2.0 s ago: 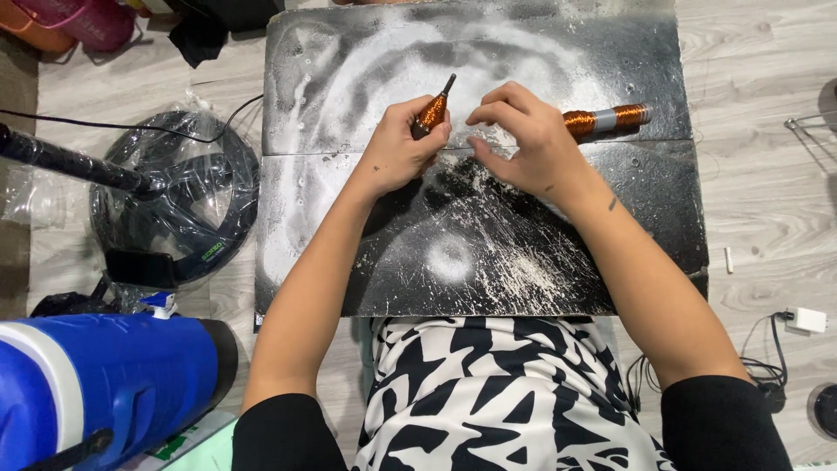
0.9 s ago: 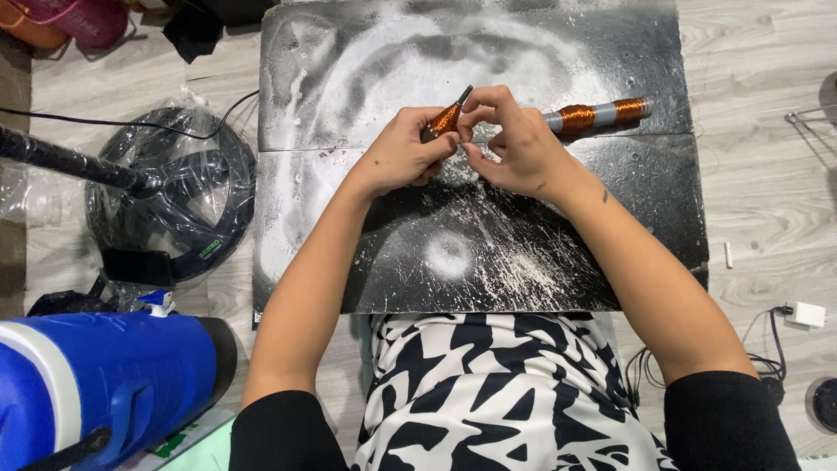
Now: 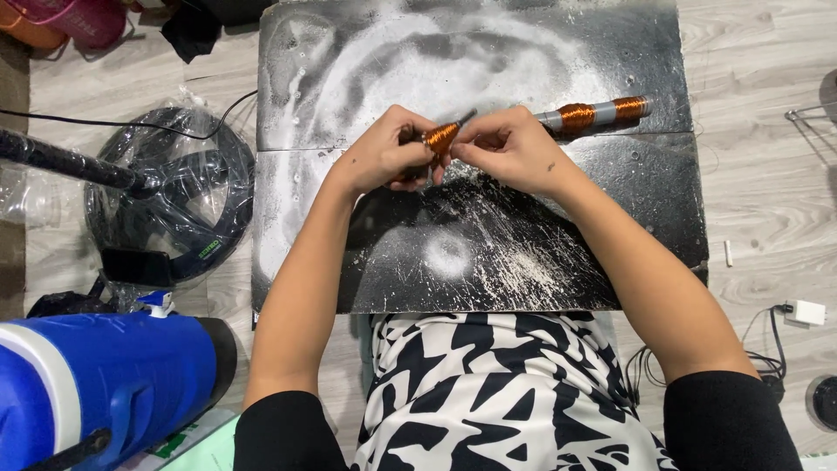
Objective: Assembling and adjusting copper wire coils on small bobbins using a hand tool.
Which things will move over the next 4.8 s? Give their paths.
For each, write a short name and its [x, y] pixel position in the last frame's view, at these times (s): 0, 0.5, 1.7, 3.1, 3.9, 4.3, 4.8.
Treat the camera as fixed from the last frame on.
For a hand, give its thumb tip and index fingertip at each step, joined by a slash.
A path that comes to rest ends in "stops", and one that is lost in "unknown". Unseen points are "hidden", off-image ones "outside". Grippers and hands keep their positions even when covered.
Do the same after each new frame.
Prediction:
small tapered bobbin wound with copper wire: [439, 137] [453, 170] [454, 163] [433, 113] [444, 122] [443, 108] [441, 111]
left hand: [434, 149]/[447, 162] [450, 173]/[443, 192] [449, 176]/[447, 165] [429, 124]/[429, 140] [442, 133]/[447, 133] [451, 111]/[453, 123] [453, 118]/[455, 128]
right hand: [461, 147]/[449, 151] [471, 139]/[469, 139] [475, 138]/[470, 136] [463, 155]/[463, 154] [465, 137]/[463, 134] [474, 129]/[472, 124] [480, 116]/[477, 118]

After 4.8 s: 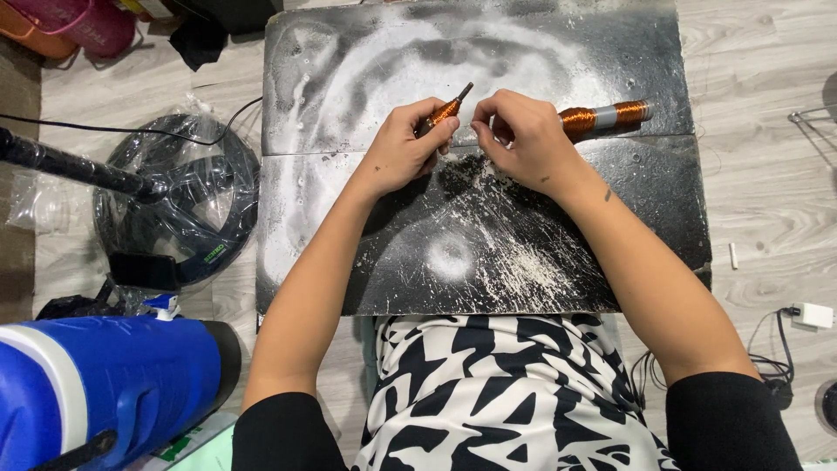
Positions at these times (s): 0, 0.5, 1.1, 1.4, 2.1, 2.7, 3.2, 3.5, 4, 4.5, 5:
small tapered bobbin wound with copper wire: [442, 114] [446, 117] [427, 98] [427, 98] [442, 114] [437, 112] [452, 171] [453, 171] [440, 121] [459, 193] [453, 135]
left hand: [453, 121]/[456, 131] [456, 123]/[461, 132] [444, 105]/[444, 112] [444, 105]/[444, 111] [456, 119]/[458, 128] [450, 119]/[450, 128] [443, 183]/[458, 180] [449, 186]/[448, 187] [434, 140]/[436, 150] [452, 198]/[464, 198] [445, 136]/[449, 156]
right hand: [481, 119]/[477, 121] [469, 125]/[466, 129] [483, 137]/[479, 138] [488, 132]/[485, 133] [475, 132]/[467, 112] [470, 138]/[463, 130] [471, 143]/[464, 144] [470, 142]/[463, 141] [471, 148]/[463, 143] [470, 147]/[465, 145] [470, 138]/[466, 137]

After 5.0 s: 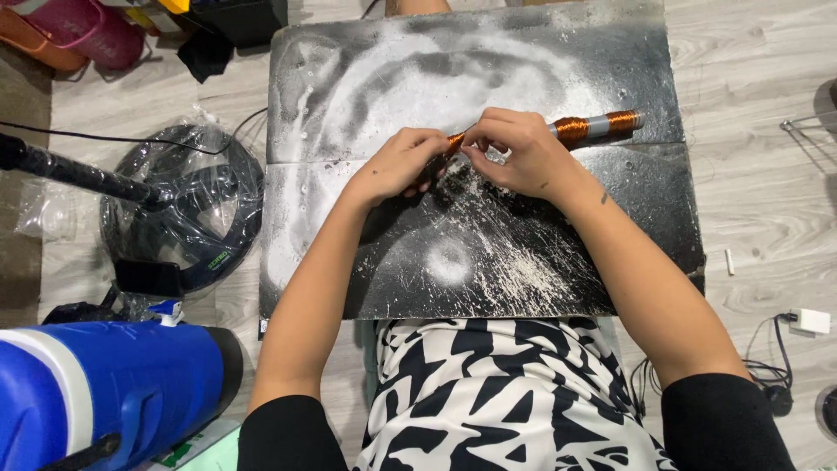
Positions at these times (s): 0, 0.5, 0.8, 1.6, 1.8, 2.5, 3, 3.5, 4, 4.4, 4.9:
small tapered bobbin wound with copper wire: [452, 143] [441, 123] [444, 129] [445, 130] [449, 141] [456, 184] [443, 137] [456, 178] [445, 154] [451, 187] [435, 150]
left hand: [445, 144]/[448, 163] [444, 128]/[447, 143] [457, 132]/[451, 138] [450, 138]/[448, 149] [453, 150]/[448, 159] [459, 192]/[451, 192] [454, 159]/[437, 153] [456, 190]/[444, 189] [451, 174]/[443, 162] [453, 210]/[447, 190] [444, 177]/[435, 160]
right hand: [469, 146]/[465, 144] [473, 145]/[464, 138] [477, 140]/[468, 139] [470, 147]/[465, 145] [473, 150]/[465, 146] [469, 151]/[461, 147] [469, 153]/[458, 150] [472, 142]/[470, 141] [472, 159]/[453, 148] [466, 152]/[461, 150] [463, 164]/[456, 165]

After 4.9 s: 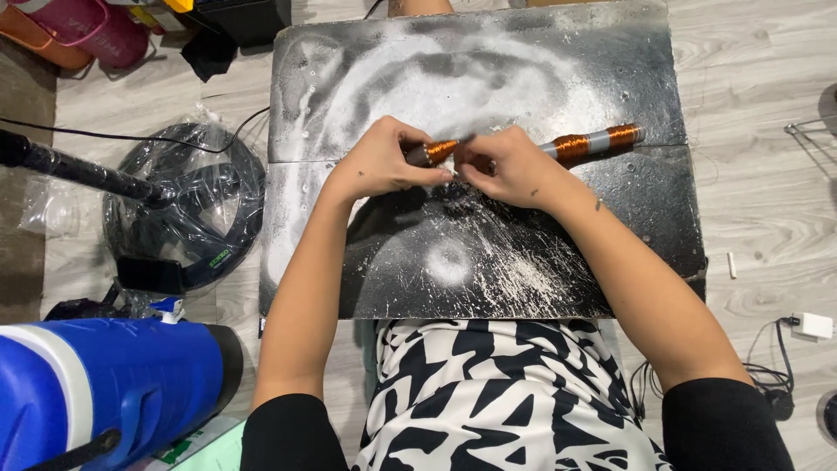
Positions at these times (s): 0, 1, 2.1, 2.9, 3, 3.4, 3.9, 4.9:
small tapered bobbin wound with copper wire: [437, 152] [437, 138] [433, 131] [257, 36] [167, 22] [15, 99] [405, 179] [436, 128]
gray pipe spool wound with copper wire: [588, 144] [588, 144] [588, 144] [569, 111] [575, 103] [585, 104] [587, 124] [587, 124]
left hand: [446, 178]/[436, 162] [441, 158]/[435, 153] [441, 138]/[439, 144] [282, 37]/[276, 40] [192, 16]/[196, 27] [48, 71]/[59, 89] [421, 186]/[403, 171] [433, 150]/[423, 150]
right hand: [464, 165]/[458, 166] [466, 163]/[459, 161] [465, 162]/[461, 164] [585, 123]/[567, 95] [589, 117]/[576, 94] [606, 121]/[593, 87] [435, 210]/[425, 179] [464, 158]/[459, 158]

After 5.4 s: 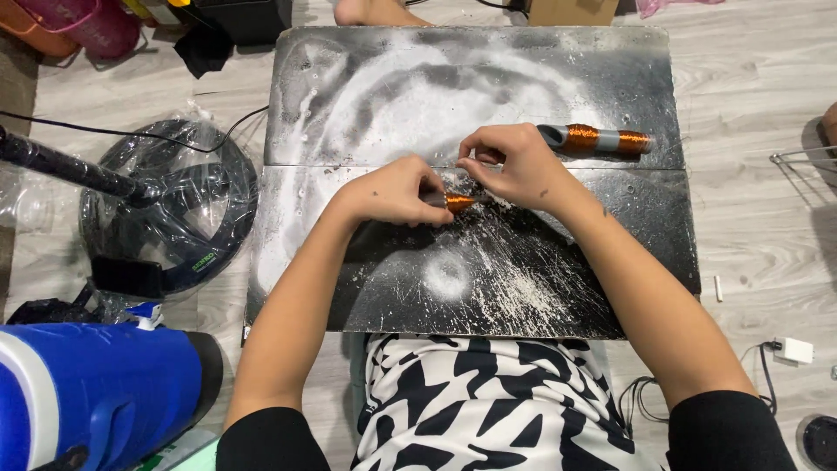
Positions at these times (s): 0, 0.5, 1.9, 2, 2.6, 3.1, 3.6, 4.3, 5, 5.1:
small tapered bobbin wound with copper wire: [452, 201] [433, 164] [441, 158] [438, 152] [445, 178] [447, 206] [439, 161] [439, 190] [441, 211] [443, 205]
left hand: [444, 219]/[439, 219] [425, 186]/[424, 193] [435, 174]/[433, 185] [430, 166]/[431, 177] [440, 188]/[433, 204] [434, 214]/[437, 222] [430, 173]/[431, 189] [429, 198]/[441, 210] [425, 220]/[426, 231] [434, 213]/[427, 224]
right hand: [468, 159]/[463, 157] [460, 178]/[454, 173] [476, 182]/[476, 181] [473, 182]/[476, 182] [471, 172]/[467, 171] [474, 171]/[462, 170] [471, 174]/[464, 169] [472, 168]/[460, 166] stops

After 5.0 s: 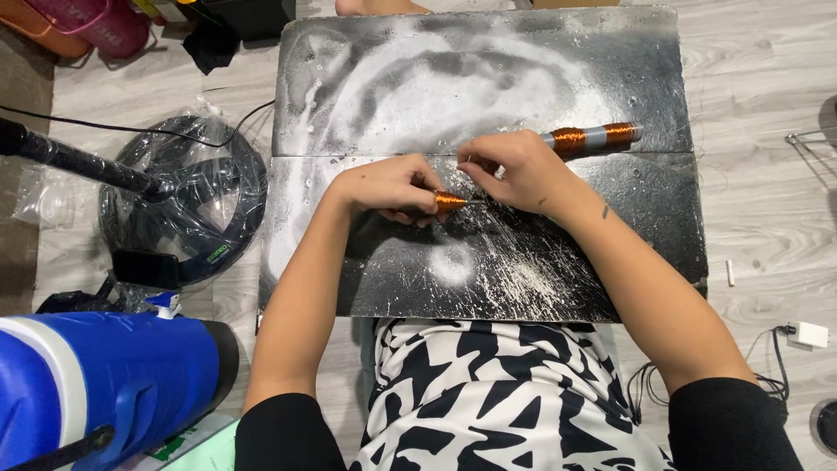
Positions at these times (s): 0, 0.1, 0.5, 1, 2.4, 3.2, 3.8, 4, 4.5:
small tapered bobbin wound with copper wire: [446, 201] [448, 196] [442, 158] [444, 159] [433, 111] [431, 116] [439, 127] stops
left hand: [430, 211]/[432, 222] [440, 204]/[432, 215] [433, 166]/[433, 182] [442, 167]/[444, 176] [444, 108]/[446, 131] [449, 115]/[445, 136] [457, 127]/[458, 142] [461, 133]/[462, 145] [466, 137]/[463, 144]
right hand: [469, 161]/[457, 157] [472, 162]/[460, 156] [472, 166]/[458, 161] [465, 169]/[460, 168] [477, 140]/[474, 134] [508, 116]/[515, 99] [491, 112]/[490, 113] [484, 113]/[490, 117] [476, 123]/[476, 125]

